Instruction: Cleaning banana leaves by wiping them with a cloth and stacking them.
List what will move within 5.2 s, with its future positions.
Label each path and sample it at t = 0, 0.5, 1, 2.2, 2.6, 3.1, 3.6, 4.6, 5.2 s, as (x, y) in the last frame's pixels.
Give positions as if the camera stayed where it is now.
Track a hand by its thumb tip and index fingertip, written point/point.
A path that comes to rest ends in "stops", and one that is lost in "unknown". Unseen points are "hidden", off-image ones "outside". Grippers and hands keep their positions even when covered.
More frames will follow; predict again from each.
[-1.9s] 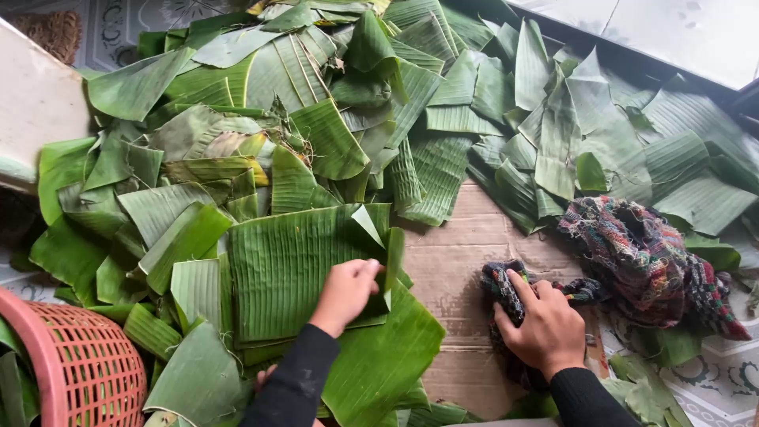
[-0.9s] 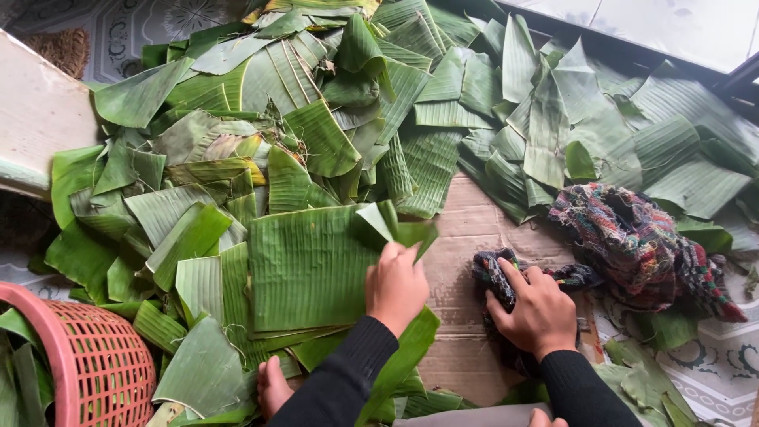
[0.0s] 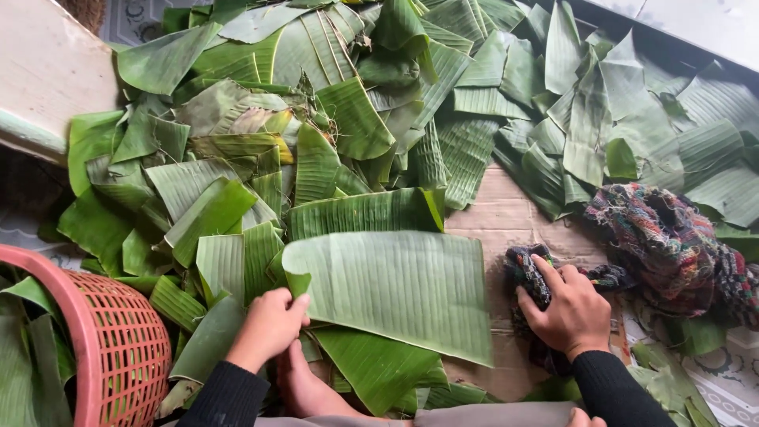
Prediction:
long tapered banana leaf piece: (397, 291) (423, 290) (418, 291) (406, 281) (405, 280) (406, 281) (406, 279) (399, 277) (399, 278)
left hand: (303, 298)/(300, 319) (327, 295)/(326, 311) (329, 292)/(325, 310) (312, 271)/(301, 258) (308, 248)/(297, 254) (302, 255)/(300, 247) (311, 254)/(298, 263) (298, 243)/(298, 267) (294, 247)/(293, 240)

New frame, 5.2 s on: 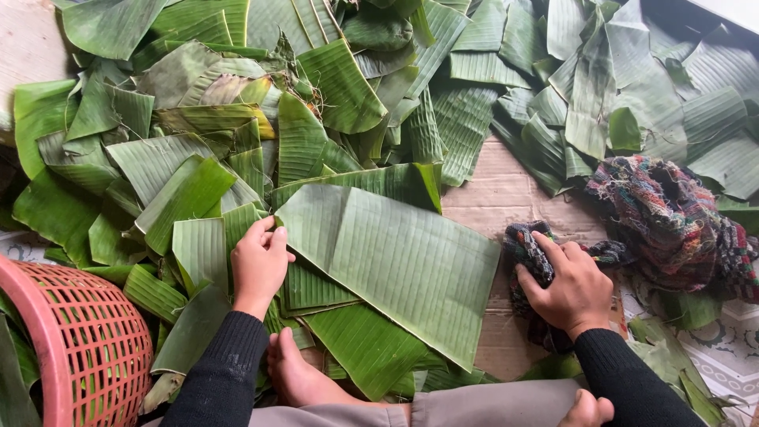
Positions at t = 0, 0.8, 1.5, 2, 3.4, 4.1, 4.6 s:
small dark multicolored knitted cloth: (534, 262) (533, 262) (533, 262) (533, 261) (385, 259) (401, 296) (537, 278)
long tapered banana leaf piece: (394, 263) (396, 265) (406, 260) (406, 263) (451, 295) (430, 277) (420, 292)
left hand: (280, 232)/(279, 224) (287, 232)/(287, 242) (297, 220)/(307, 227) (308, 231)/(280, 213) (354, 292)/(352, 304) (353, 287)/(337, 306) (338, 280)/(333, 294)
right hand: (519, 270)/(537, 232) (519, 270)/(536, 233) (518, 270)/(536, 233) (520, 270)/(538, 233) (403, 283)/(393, 259) (411, 334)/(398, 300) (529, 293)/(541, 248)

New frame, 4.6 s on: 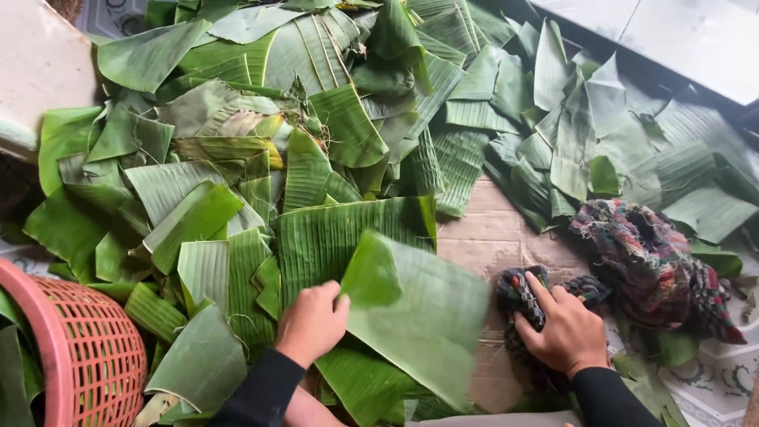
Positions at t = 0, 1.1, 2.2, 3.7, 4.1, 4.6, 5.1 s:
small dark multicolored knitted cloth: (528, 302) (445, 257) (534, 295) stops
long tapered banana leaf piece: (417, 313) (422, 327) (11, 377) hidden (3, 397) stops
rectangular ribbed banana leaf piece: (338, 243) (338, 243) (338, 243) (388, 227) (419, 270) (437, 296) (437, 296)
left hand: (339, 300)/(333, 314) (383, 385)/(386, 374) (296, 376)/(285, 354) (351, 324)/(356, 344) (355, 329)/(355, 344) (372, 336)/(352, 351) (363, 333)/(359, 354)
right hand: (521, 317)/(531, 273) (436, 257)/(444, 223) (525, 303)/(539, 267) (528, 299)/(542, 266) stops

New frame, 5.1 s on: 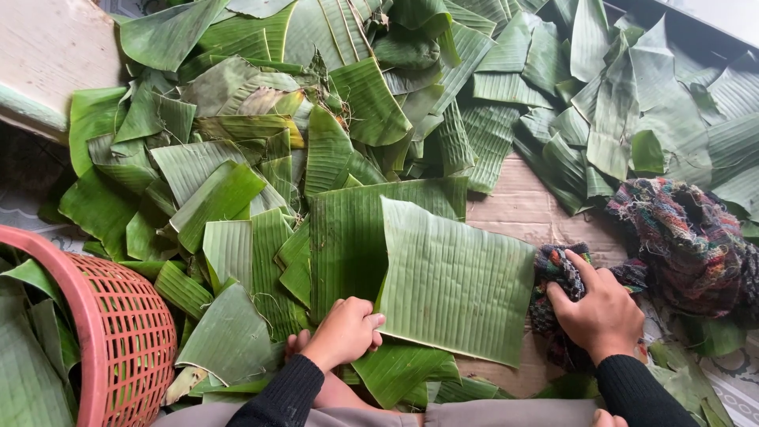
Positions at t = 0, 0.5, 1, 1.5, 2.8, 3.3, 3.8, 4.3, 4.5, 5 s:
small dark multicolored knitted cloth: (563, 285) (563, 284) (564, 283) (563, 284) (566, 284) (565, 282) (564, 278) (410, 229) (452, 221) (564, 288)
rectangular ribbed banana leaf piece: (454, 283) (451, 279) (454, 277) (451, 274) (455, 271) (455, 261) (456, 271) (466, 276) (444, 277) (448, 287)
left hand: (378, 318)/(374, 338) (377, 314)/(372, 342) (384, 316)/(376, 339) (384, 315)/(374, 345) (384, 310)/(378, 338) (368, 282)/(381, 302) (381, 298)/(381, 314) (376, 317)/(375, 339) (381, 305)/(381, 331) (372, 302)/(373, 318)
right hand: (555, 289)/(571, 255) (556, 287)/(572, 254) (557, 287)/(572, 253) (556, 286)/(572, 254) (560, 287)/(575, 254) (559, 287)/(575, 254) (563, 270)/(579, 236) (408, 247)/(410, 216) (439, 234)/(449, 217) (550, 309)/(574, 262)

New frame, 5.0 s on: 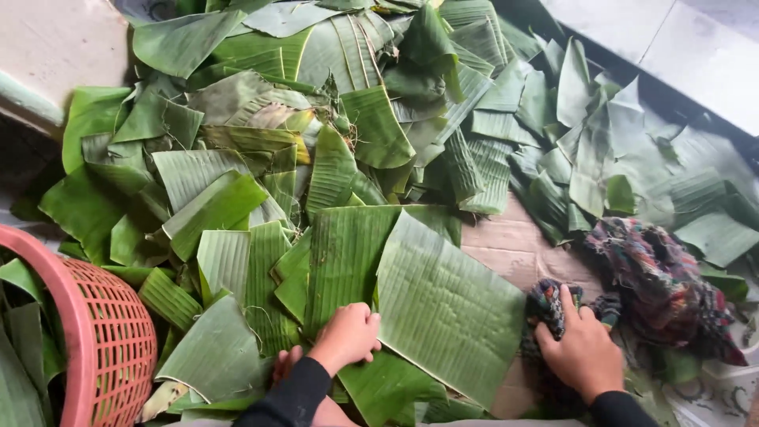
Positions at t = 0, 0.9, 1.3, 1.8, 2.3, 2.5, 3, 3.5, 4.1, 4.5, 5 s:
small dark multicolored knitted cloth: (555, 311) (429, 277) (428, 220) (554, 310) (562, 332) (562, 332) (553, 331) (552, 319) (557, 318) (552, 312) (554, 310)
rectangular ribbed banana leaf piece: (448, 306) (436, 264) (424, 292) (444, 272) (442, 284) (443, 276) outside (0, 408) stops
squarish banana leaf piece: (350, 259) (350, 259) (350, 259) (350, 259) (350, 259) (350, 259) (350, 259) (350, 259) (490, 274) (402, 280) (430, 275)
left hand: (371, 318)/(371, 334) (385, 370)/(374, 352) (386, 372)/(374, 355) (355, 363)/(342, 342) (403, 349)/(404, 345) (362, 324)/(371, 314) (312, 376)/(300, 353) (456, 342)/(450, 311) (426, 308)/(435, 296) (363, 325)/(357, 347) (367, 330)/(363, 347)
right hand: (541, 330)/(563, 286) (434, 294)/(428, 271) (416, 225)/(426, 201) (542, 322)/(552, 282) (582, 308)/(617, 305) (624, 319)/(628, 344) (571, 326)/(590, 348) (551, 356)/(578, 358) (548, 345)/(569, 353) (543, 339)/(570, 344) (542, 338)/(562, 348)

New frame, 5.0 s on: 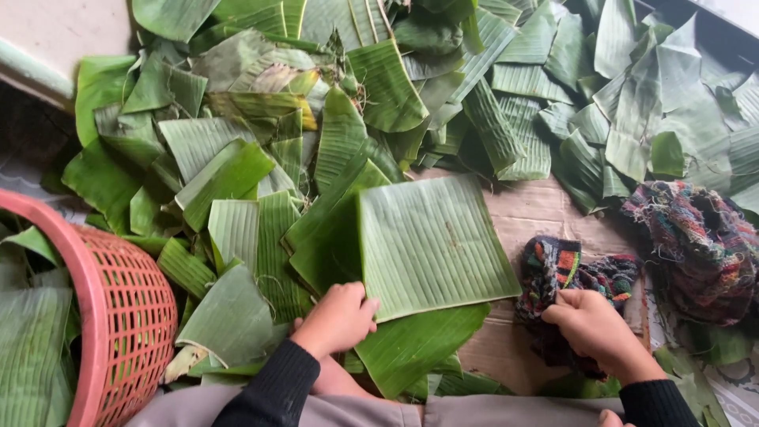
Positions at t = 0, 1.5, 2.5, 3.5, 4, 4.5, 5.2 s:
small dark multicolored knitted cloth: (567, 285) (566, 312) (423, 286) (438, 293) (464, 210) (576, 301) (575, 304)
squarish banana leaf piece: (434, 247) (423, 248) (438, 260) (436, 250) (437, 271) (433, 256) (44, 372)
left hand: (369, 301)/(365, 318) (376, 299)/(367, 318) (373, 311)/(363, 340) (409, 347)/(398, 333) (355, 351)/(344, 329) (374, 306)/(379, 295) (358, 354)/(364, 321)
right hand: (552, 313)/(573, 323) (582, 285)/(581, 285) (419, 311)/(402, 279) (442, 291)/(421, 244) (452, 217)/(466, 181) (562, 303)/(596, 261) (555, 292)/(586, 258)

